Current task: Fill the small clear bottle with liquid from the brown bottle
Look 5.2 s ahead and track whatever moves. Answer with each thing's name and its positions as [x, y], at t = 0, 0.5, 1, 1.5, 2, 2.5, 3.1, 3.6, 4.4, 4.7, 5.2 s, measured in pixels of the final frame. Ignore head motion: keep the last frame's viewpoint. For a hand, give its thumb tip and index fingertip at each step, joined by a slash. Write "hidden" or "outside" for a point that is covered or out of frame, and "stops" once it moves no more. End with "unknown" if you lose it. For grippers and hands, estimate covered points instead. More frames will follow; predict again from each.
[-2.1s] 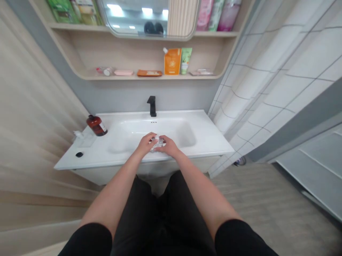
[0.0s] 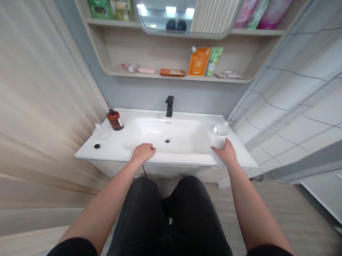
small clear pump bottle: [104, 133] [104, 133] [104, 133] [107, 134] [168, 145] stops
white pump cap with tube: [98, 127] [98, 127] [98, 127] [99, 133] [165, 139] stops
left hand: [155, 149]/[153, 152] [154, 149]/[153, 151] [108, 129]/[90, 123] [117, 133]/[99, 129] [172, 145]/[167, 136] [171, 148]/[170, 138] [171, 149]/[167, 140] [170, 147]/[163, 138] [169, 146]/[163, 129] stops
right hand: [213, 145]/[225, 138] [175, 154]/[178, 154] [161, 151]/[165, 155] [161, 152]/[166, 156] [172, 150]/[169, 140] [163, 154]/[169, 144] stops

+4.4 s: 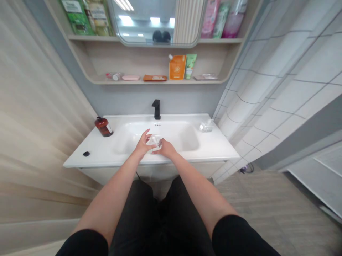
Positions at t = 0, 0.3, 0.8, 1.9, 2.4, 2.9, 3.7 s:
white pump cap with tube: [153, 139] [154, 139] [153, 139] [141, 137] [125, 140] [94, 157] hidden
left hand: [157, 146]/[150, 130] [157, 147]/[151, 131] [157, 146]/[151, 131] [144, 135]/[141, 140] [130, 137]/[127, 140] [99, 156]/[91, 160] [108, 151]/[100, 149]

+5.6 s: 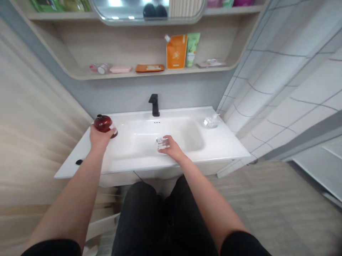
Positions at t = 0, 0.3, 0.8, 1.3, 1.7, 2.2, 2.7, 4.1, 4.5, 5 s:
brown bottle with label: [105, 126] [134, 133] [144, 139] [147, 142] [145, 142] [144, 140] stops
left hand: [119, 131]/[105, 127] [141, 138]/[132, 132] [148, 145]/[143, 134] [145, 147]/[148, 135] [144, 145]/[148, 134] stops

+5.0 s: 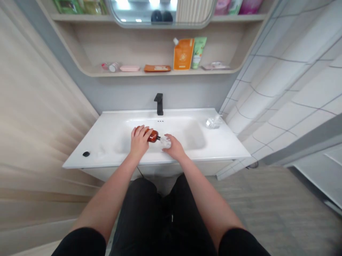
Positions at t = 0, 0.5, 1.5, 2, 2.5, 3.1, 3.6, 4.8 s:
brown bottle with label: [148, 134] [148, 134] [148, 135] [148, 134] [148, 135] [150, 130] [152, 128] [155, 125]
left hand: [147, 139]/[153, 130] [147, 139]/[153, 130] [147, 138]/[154, 129] [147, 139]/[154, 130] [147, 139]/[154, 130] [148, 134]/[157, 127] [150, 132]/[159, 125] [151, 131]/[163, 125]

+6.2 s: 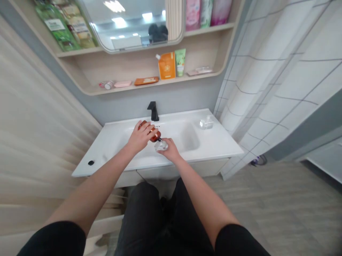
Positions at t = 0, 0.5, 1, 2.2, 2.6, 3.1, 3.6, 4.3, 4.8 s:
small clear pump bottle: [161, 146] [162, 145] [161, 145] [176, 143] [175, 143] [175, 143] [165, 142] [164, 146] [165, 147]
white pump cap with tube: [105, 156] [105, 156] [105, 156] hidden hidden [105, 155] [136, 142] [156, 140] [160, 142]
brown bottle with label: [150, 132] [140, 141] [136, 145] [101, 140] stops
left hand: [147, 137]/[158, 131] [145, 146]/[138, 136] [142, 148]/[136, 143] [109, 142]/[98, 139] [105, 151]/[99, 150] [109, 158]/[107, 157] [143, 141]/[142, 139] [158, 143]/[159, 137] [163, 144]/[163, 141]
right hand: [158, 152]/[160, 141] [158, 150]/[164, 141] [157, 150]/[165, 139] [172, 147]/[177, 138] [172, 147]/[177, 137] [172, 148]/[177, 139] [162, 148]/[168, 137] [161, 153]/[164, 141] [161, 152]/[164, 141]

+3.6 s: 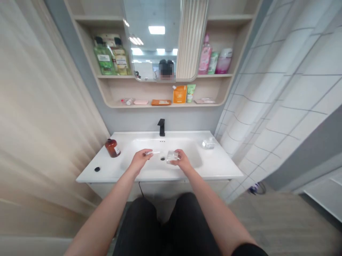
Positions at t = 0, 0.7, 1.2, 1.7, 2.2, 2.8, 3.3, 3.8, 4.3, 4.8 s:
white pump cap with tube: [149, 153] [165, 153] [167, 156] stops
left hand: [154, 153]/[152, 151] [166, 156]/[167, 152] [169, 159]/[170, 156] [170, 159]/[168, 157] [167, 159]/[168, 153] [167, 158]/[168, 153] [166, 157]/[168, 153] [168, 158]/[167, 151] [169, 158]/[166, 153] [154, 160]/[154, 156]
right hand: [170, 162]/[175, 153] [167, 167]/[170, 156] stops

